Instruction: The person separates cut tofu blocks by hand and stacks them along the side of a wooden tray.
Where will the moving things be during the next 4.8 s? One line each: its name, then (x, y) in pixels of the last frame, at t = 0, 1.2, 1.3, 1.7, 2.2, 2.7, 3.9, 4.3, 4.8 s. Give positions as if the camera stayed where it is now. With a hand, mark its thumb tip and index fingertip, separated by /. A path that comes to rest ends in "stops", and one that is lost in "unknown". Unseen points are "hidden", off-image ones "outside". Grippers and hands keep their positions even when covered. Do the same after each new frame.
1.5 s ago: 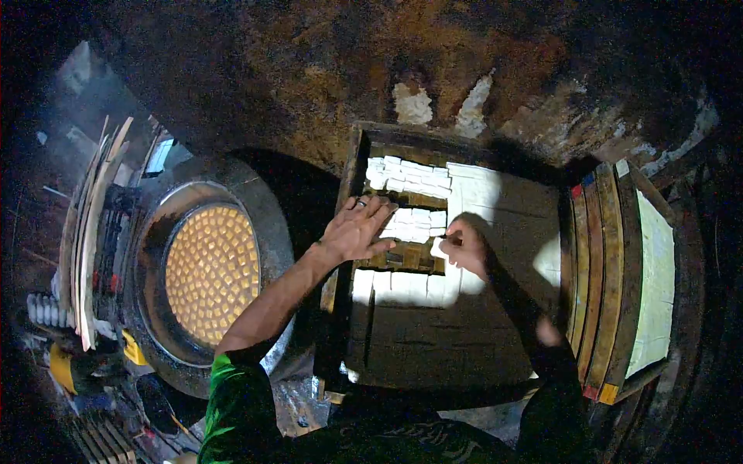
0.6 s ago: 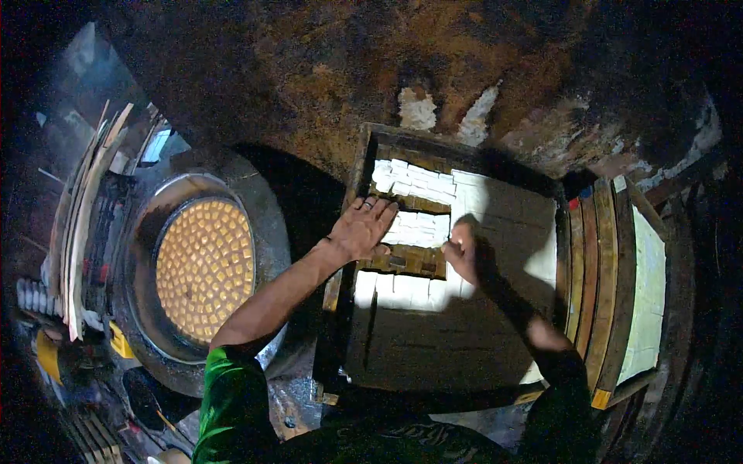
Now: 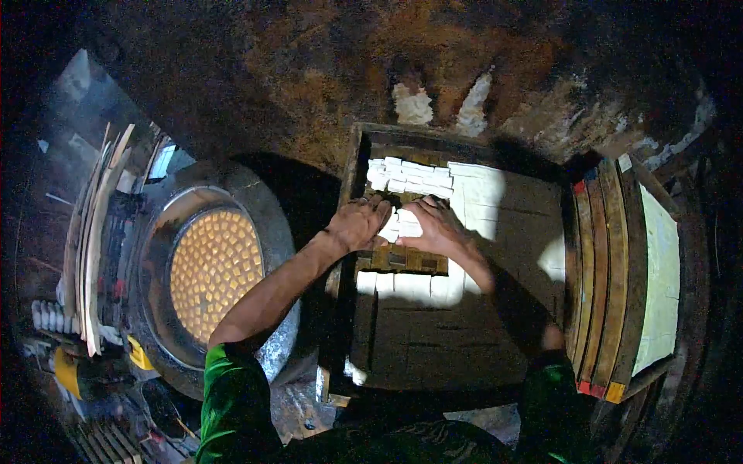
bunch of white tofu blocks: (403, 288) (403, 288) (403, 288) (403, 288) (406, 295) (410, 284) (397, 302) stops
left hand: (383, 244)/(383, 205) (388, 235)/(389, 199) (388, 230)/(390, 195) (391, 241)/(393, 196) (398, 290)/(396, 273) (405, 294)/(406, 271) (392, 301)/(384, 278) (394, 305)/(383, 281) (370, 328)/(356, 301)
right hand: (400, 246)/(405, 203) (405, 239)/(413, 200) (405, 237)/(413, 200) (415, 249)/(424, 205) (419, 300)/(424, 275) (412, 298)/(413, 274) (407, 310)/(408, 285) stops

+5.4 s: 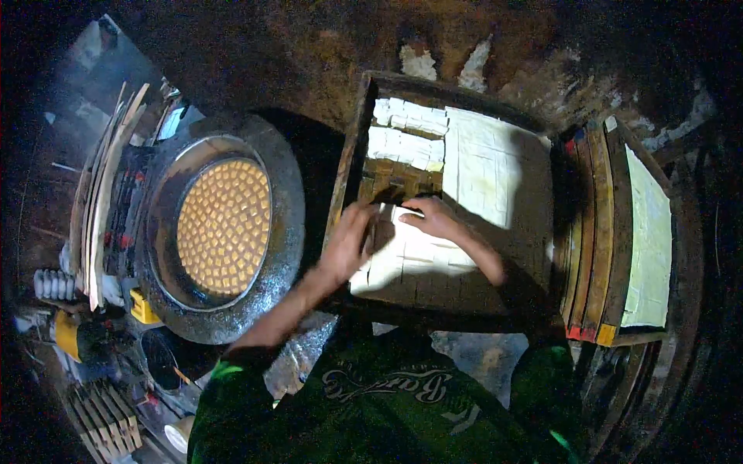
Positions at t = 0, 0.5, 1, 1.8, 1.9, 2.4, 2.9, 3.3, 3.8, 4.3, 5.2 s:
bunch of white tofu blocks: (399, 215) (396, 219) (399, 218) (397, 231) (396, 237) (399, 238) (397, 239) (397, 243) (395, 248) (401, 238) (398, 263)
left hand: (377, 230)/(370, 202) (384, 219)/(388, 200) (390, 222)/(393, 204) (390, 236)/(393, 212) (388, 241)/(392, 214) (390, 252)/(395, 226) (385, 256)/(397, 228) (385, 257)/(398, 228) (383, 259)/(392, 229) (396, 249)/(390, 224) (402, 272)/(390, 240)
right hand: (400, 218)/(403, 205) (405, 226)/(411, 206) (400, 227)/(406, 212) (406, 238)/(410, 220) (403, 240)/(409, 221) (400, 251)/(408, 228) (398, 257)/(407, 228) (401, 267)/(411, 230) (404, 274)/(410, 235) (402, 254)/(407, 226) (396, 281)/(401, 246)

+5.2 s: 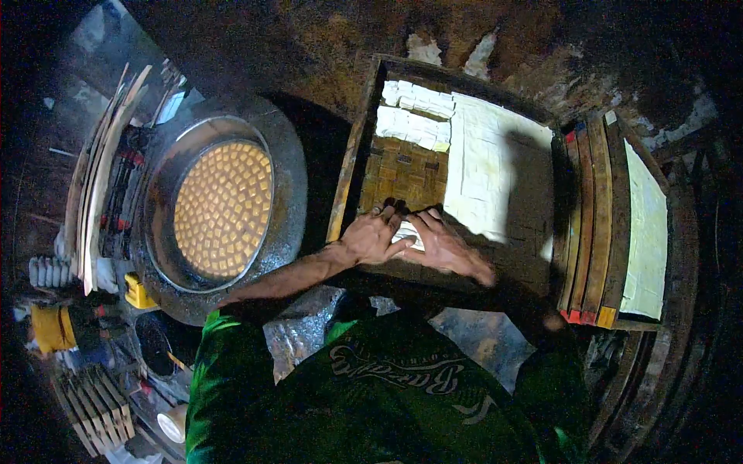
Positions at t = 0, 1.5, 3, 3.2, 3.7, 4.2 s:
bunch of white tofu blocks: (406, 235) (412, 208) (422, 160) stops
left hand: (410, 244)/(398, 213) (405, 227)/(405, 195) (420, 181)/(423, 140) (419, 182)/(426, 141) (421, 176)/(425, 141) (419, 175)/(422, 143)
right hand: (404, 254)/(409, 220) (416, 228)/(412, 197) (435, 188)/(434, 139) (444, 190)/(437, 141) (431, 181)/(434, 147) (428, 177)/(429, 147)

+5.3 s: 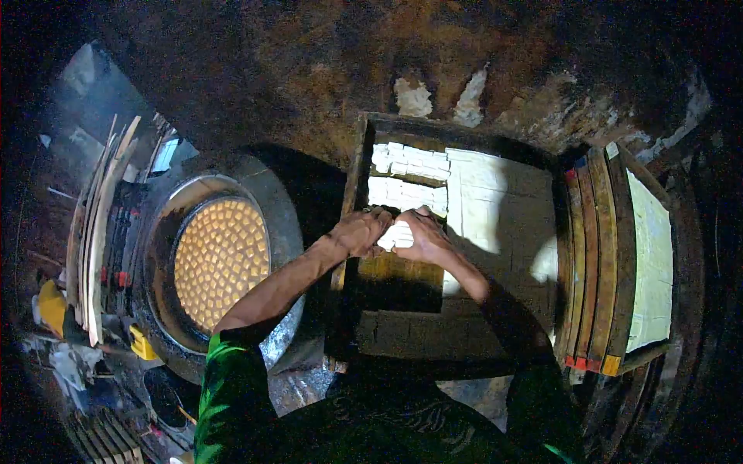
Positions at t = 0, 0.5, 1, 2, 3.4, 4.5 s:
left hand: (380, 251)/(385, 220) (380, 254)/(388, 216) (367, 251)/(370, 214) (384, 257)/(389, 212) (374, 321)/(381, 297) (388, 335)/(404, 314)
right hand: (396, 252)/(400, 220) (394, 257)/(399, 215) (385, 252)/(388, 214) (407, 266)/(413, 213) (425, 326)/(421, 310) (413, 330)/(410, 308)

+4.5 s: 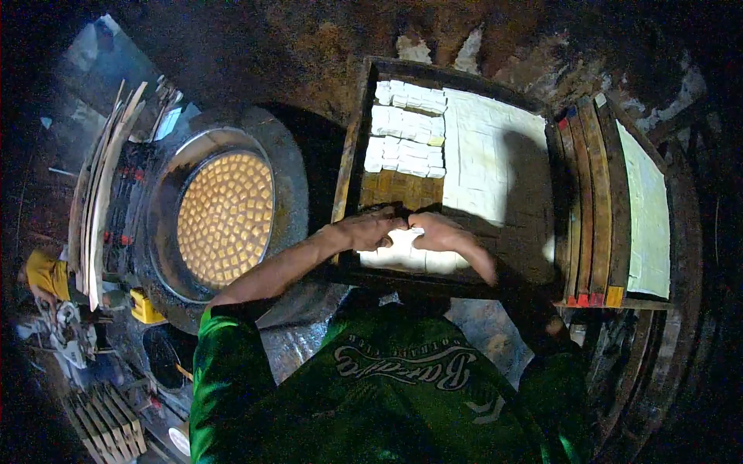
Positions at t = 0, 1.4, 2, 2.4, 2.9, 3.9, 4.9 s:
bunch of white tofu blocks: (404, 237) (404, 246) (391, 249) (393, 250) (390, 249) (391, 253) (403, 258)
left hand: (389, 246)/(405, 226) (405, 250)/(395, 232) (373, 252)/(391, 228) (375, 250)/(376, 228) (370, 240)/(370, 229) (375, 258)/(388, 240) (393, 270)/(406, 246)
right hand: (415, 243)/(411, 223) (421, 254)/(415, 239) (399, 259)/(400, 243) (398, 256)/(398, 238) (395, 253)/(396, 238) (397, 264)/(391, 245) (423, 266)/(419, 245)

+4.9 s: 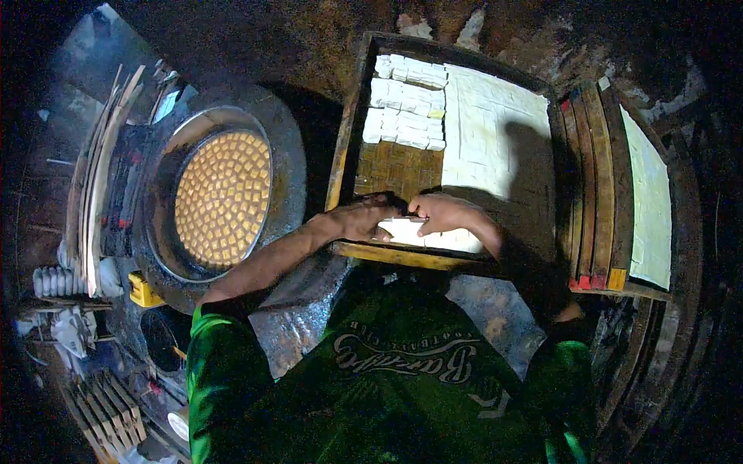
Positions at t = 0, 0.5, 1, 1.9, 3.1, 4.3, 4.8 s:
bunch of white tofu blocks: (401, 229) (404, 227) (405, 231) (400, 193) stops
row of white tofu blocks: (405, 244) (405, 244) (404, 241) (402, 237) (404, 226) (406, 175) (405, 184)
left hand: (390, 241)/(404, 216) (399, 239)/(397, 211) (397, 240)/(398, 216) (381, 228)/(394, 214) (379, 227)/(396, 213) (386, 177)/(387, 168) (396, 200)/(393, 168)
right hand: (421, 238)/(417, 217) (420, 242)/(407, 219) (423, 242)/(416, 217) (427, 235)/(421, 226) (427, 233)/(419, 220) (417, 181)/(413, 166) (409, 210)/(409, 174)

